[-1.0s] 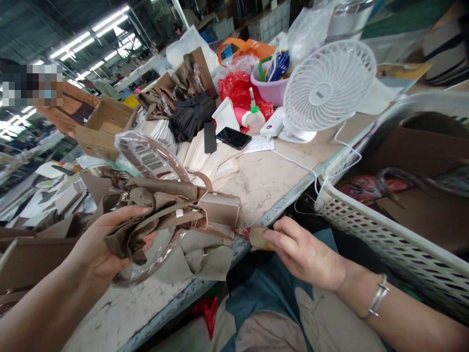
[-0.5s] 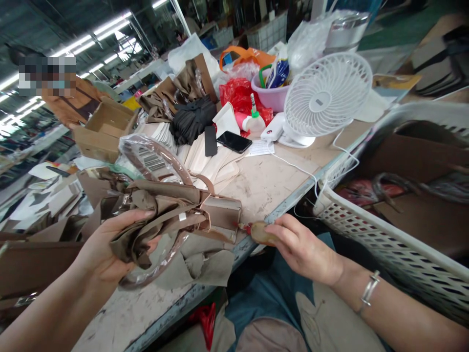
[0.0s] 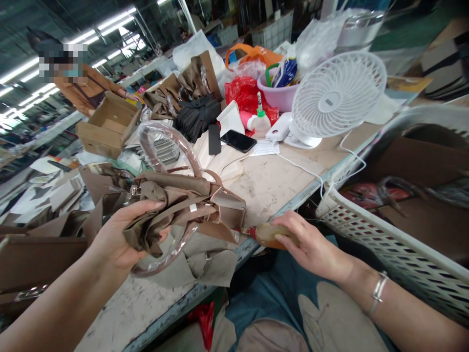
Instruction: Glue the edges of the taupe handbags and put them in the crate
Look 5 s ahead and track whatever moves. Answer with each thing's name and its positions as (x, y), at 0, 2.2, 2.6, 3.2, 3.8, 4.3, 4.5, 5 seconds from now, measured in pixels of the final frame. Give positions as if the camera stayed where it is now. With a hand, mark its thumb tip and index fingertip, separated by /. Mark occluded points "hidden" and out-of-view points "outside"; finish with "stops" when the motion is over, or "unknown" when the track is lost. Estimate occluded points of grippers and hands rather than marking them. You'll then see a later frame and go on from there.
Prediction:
taupe handbag with plastic-wrapped handles: (187, 210) (202, 194) (204, 193) stops
amber glue bottle with red nozzle: (271, 236) (275, 212) (270, 216) (271, 209) (270, 207) (274, 184) (269, 200) (279, 173)
left hand: (160, 211)/(161, 210) (182, 186)/(184, 182) (184, 184)/(185, 181) (187, 182)/(187, 179) stops
right hand: (279, 231)/(270, 223) (284, 214)/(274, 207) (281, 218)/(271, 212) (286, 216)/(271, 213) (283, 218)/(268, 217) (292, 194)/(278, 189) (285, 205)/(269, 202) (297, 184)/(285, 176)

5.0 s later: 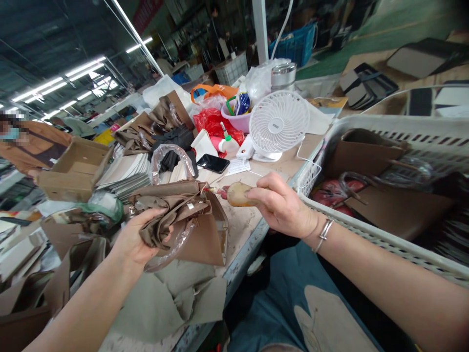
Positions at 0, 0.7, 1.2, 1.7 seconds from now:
amber glue bottle with red nozzle: (240, 195) (244, 200) (246, 201) (249, 202)

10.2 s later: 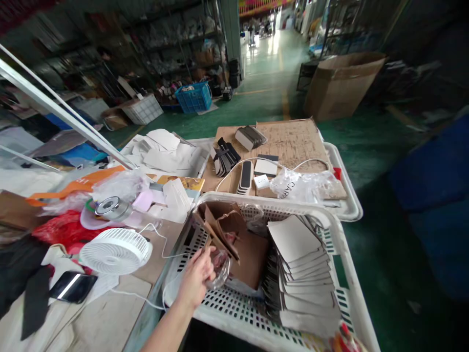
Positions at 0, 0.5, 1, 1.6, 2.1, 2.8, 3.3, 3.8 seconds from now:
taupe handbag with plastic-wrapped handles: (221, 231) outside outside outside hidden outside outside outside

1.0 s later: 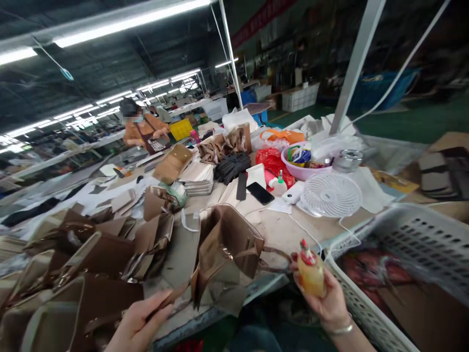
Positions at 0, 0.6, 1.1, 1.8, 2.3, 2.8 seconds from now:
amber glue bottle with red nozzle: (311, 272) (295, 261) (282, 252) (276, 264) (267, 281) (267, 281)
taupe handbag with plastic-wrapped handles: (226, 254) (199, 274) (190, 286) (204, 265) (214, 282) (221, 301)
left hand: (172, 307)/(182, 292) (165, 313)/(169, 296) (165, 314)/(161, 290) (199, 281)/(197, 275) (193, 260)/(200, 254) unknown

